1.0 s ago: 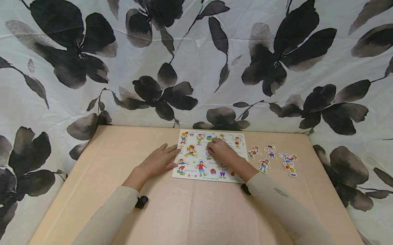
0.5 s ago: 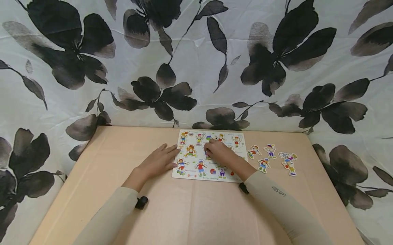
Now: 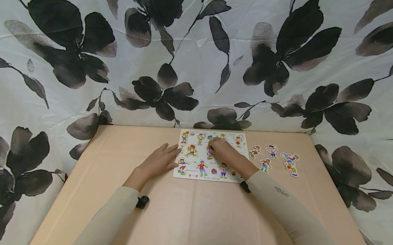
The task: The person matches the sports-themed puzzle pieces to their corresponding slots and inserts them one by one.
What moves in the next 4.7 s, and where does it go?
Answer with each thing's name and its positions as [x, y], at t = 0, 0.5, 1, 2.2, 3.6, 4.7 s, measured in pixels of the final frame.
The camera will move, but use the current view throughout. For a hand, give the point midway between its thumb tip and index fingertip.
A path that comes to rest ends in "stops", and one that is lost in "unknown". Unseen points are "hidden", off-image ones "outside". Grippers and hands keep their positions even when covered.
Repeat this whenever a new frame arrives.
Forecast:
cyclist puzzle piece: [290, 157] [290, 157] [290, 157] [289, 158] [292, 152] [250, 153]
right hand: [208, 151] [206, 155] [215, 150] [287, 156] [295, 153] [251, 151]

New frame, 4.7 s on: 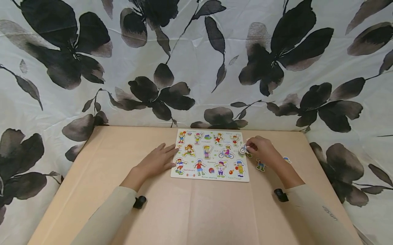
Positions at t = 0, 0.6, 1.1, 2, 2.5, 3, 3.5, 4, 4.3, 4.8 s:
cyclist puzzle piece: [246, 150] [228, 152] stops
red-shirted skateboarder puzzle piece: [253, 149] [253, 149] [253, 149] [253, 149] [252, 150] [251, 151] [251, 151] [250, 149] [243, 150] [221, 151]
right hand: [248, 149] [228, 153] [224, 154] [225, 152] [241, 148] [251, 149] [252, 149] [250, 147] [243, 147] [218, 148]

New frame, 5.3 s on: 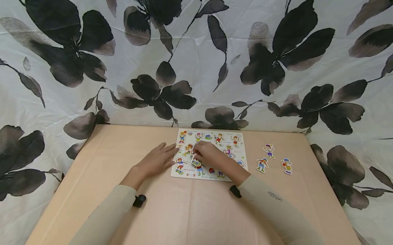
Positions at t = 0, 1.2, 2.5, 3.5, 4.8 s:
red-shirted skateboarder puzzle piece: [196, 160] [183, 163] stops
blue-shirted roller skater puzzle piece: [262, 165] [262, 165] hidden [262, 161] [215, 161]
right hand: [193, 157] [180, 162] [229, 154] [260, 161] [212, 160]

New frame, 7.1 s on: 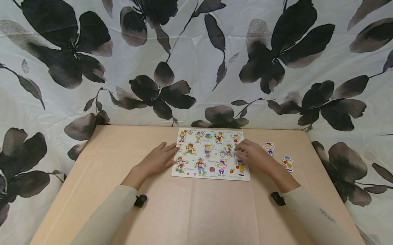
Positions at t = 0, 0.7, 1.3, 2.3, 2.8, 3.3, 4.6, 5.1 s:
purple-trousered child puzzle piece: [270, 148] [270, 148] [269, 145] [245, 154] [230, 162] [224, 165] stops
right hand: [235, 154] [264, 143] [268, 145] [244, 152] [228, 161] [221, 165] [260, 152] [279, 156]

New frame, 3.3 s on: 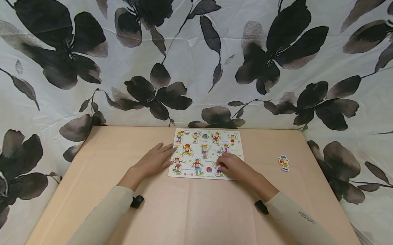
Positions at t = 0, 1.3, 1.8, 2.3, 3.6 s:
blue-capped ball player puzzle piece: [284, 163] [284, 163] [284, 163] [285, 164] [242, 166]
right hand: [217, 169] [257, 156] [276, 160] [285, 165] [243, 165]

